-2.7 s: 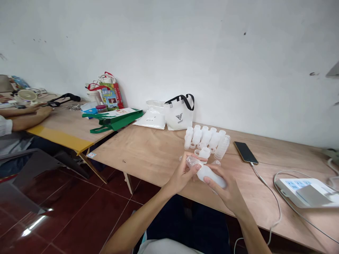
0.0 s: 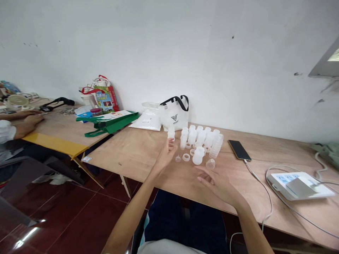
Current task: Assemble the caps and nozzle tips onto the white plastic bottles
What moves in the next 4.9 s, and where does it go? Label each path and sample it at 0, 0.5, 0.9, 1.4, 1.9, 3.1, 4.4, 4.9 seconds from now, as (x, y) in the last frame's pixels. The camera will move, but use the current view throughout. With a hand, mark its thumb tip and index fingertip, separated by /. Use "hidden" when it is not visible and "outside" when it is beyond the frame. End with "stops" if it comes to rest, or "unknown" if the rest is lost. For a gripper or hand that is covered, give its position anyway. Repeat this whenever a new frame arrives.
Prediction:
white screw ring collar: (186, 157) (186, 157) (184, 159) (187, 173) (188, 168) (192, 167) (190, 167) (188, 166)
clear nozzle tip: (177, 159) (179, 160) (179, 161) (181, 171) (180, 168) (188, 165) stops
left hand: (176, 146)/(174, 140) (183, 163)/(189, 158) (182, 163)/(184, 163) (180, 174)/(187, 173) (182, 173)/(181, 169) (193, 167)/(191, 163) (192, 167)/(189, 166) (191, 165)/(188, 165)
right hand: (200, 178)/(195, 169) (195, 179)/(190, 175) (192, 177)/(188, 172) (187, 177)/(186, 175) (190, 171)/(190, 172) (192, 169)/(191, 174) (192, 169)/(189, 166) (190, 170)/(191, 169)

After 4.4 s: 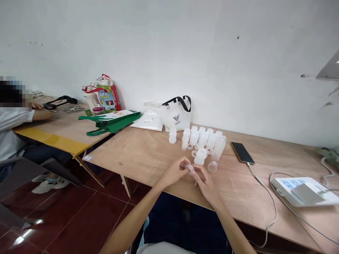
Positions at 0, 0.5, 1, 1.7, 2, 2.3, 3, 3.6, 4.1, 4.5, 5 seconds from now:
clear nozzle tip: (189, 167) (189, 167) (190, 168) (190, 168) (192, 168) (190, 170) (193, 174) stops

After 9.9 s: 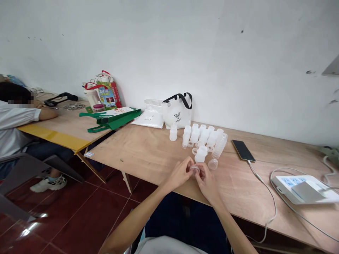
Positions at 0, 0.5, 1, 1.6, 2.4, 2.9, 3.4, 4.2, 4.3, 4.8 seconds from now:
white plastic bottle: (201, 155) (201, 155) (201, 155) (201, 155) (198, 154) (199, 158) (201, 165) (198, 169) (196, 169) (195, 173)
white screw ring collar: (195, 169) (196, 170) (195, 169) (184, 149) (189, 153) (190, 156) (188, 153) (186, 163) (184, 164) (183, 164)
clear nozzle tip: (194, 171) (196, 171) (194, 171) (184, 149) (189, 153) (190, 156) (187, 154) hidden hidden hidden
left hand: (195, 169)/(194, 169) (196, 169)/(194, 170) (197, 171)/(196, 167) (188, 156)/(186, 145) (196, 163)/(189, 148) (195, 162)/(192, 152) (188, 153)/(189, 149) (190, 163)/(186, 162) (190, 162)/(183, 165) (187, 171)/(187, 163)
right hand: (195, 169)/(193, 168) (196, 169)/(196, 168) (196, 169)/(194, 168) (202, 166)/(207, 155) (195, 169)/(205, 153) (197, 167)/(205, 155) (197, 167)/(204, 160) (198, 173)/(193, 164) (198, 173)/(192, 166) (189, 176)/(191, 166)

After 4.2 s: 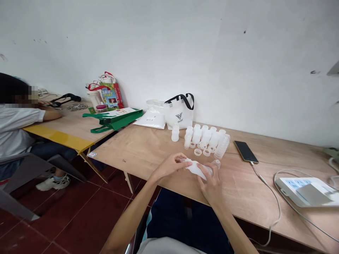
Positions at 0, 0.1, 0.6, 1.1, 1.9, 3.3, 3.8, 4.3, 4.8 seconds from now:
white plastic bottle: (200, 170) (198, 170) (197, 173) (197, 172) (207, 184) (213, 177) (213, 180) (213, 178) (227, 162)
white screw ring collar: (188, 164) (186, 164) (186, 165) (185, 164) (193, 174) (200, 166) (200, 169) (200, 168) (220, 153)
clear nozzle tip: hidden hidden hidden hidden (188, 170) (195, 162) (195, 166) (195, 163) (217, 150)
left hand: (192, 163)/(188, 163) (193, 163)/(185, 166) (190, 172)/(189, 164) (194, 158)/(180, 169) (197, 186)/(202, 171) (202, 176)/(202, 153) (203, 174)/(201, 158) (203, 176)/(203, 162) (197, 162)/(194, 153)
right hand: (200, 174)/(195, 165) (200, 174)/(194, 166) (191, 176)/(193, 167) (197, 175)/(193, 167) (205, 176)/(199, 185) (207, 175)/(203, 174) (208, 177)/(204, 178) (207, 177)/(203, 176) (223, 160)/(220, 156)

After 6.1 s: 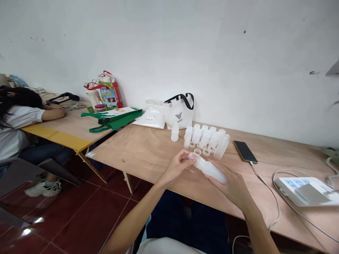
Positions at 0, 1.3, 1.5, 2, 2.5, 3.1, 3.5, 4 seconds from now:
white plastic bottle: (212, 171) (207, 174) (203, 171) (170, 151) (172, 153) (176, 159) (176, 159) (178, 157)
white screw ring collar: (200, 163) (197, 164) (195, 159) (169, 144) (173, 147) (177, 154) (177, 154) (179, 150)
clear nozzle tip: (195, 159) (192, 159) (191, 154) (169, 141) (174, 143) (177, 149) (178, 150) (180, 146)
clear dome cap: (193, 158) (192, 158) (191, 153) (169, 141) (174, 143) (178, 149) (178, 150) (180, 145)
left hand: (197, 160)/(193, 159) (198, 167)/(198, 158) (197, 163)/(194, 151) (173, 146)/(169, 138) (173, 142)/(175, 146) (179, 145)/(178, 151) (179, 145)/(176, 148) (183, 163)/(182, 155)
right hand: (208, 174)/(207, 161) (204, 173)/(199, 166) (205, 169)/(203, 157) (202, 172)/(199, 165) (205, 168)/(202, 165) (206, 167)/(202, 165) (204, 167)/(200, 164) (208, 167)/(204, 163)

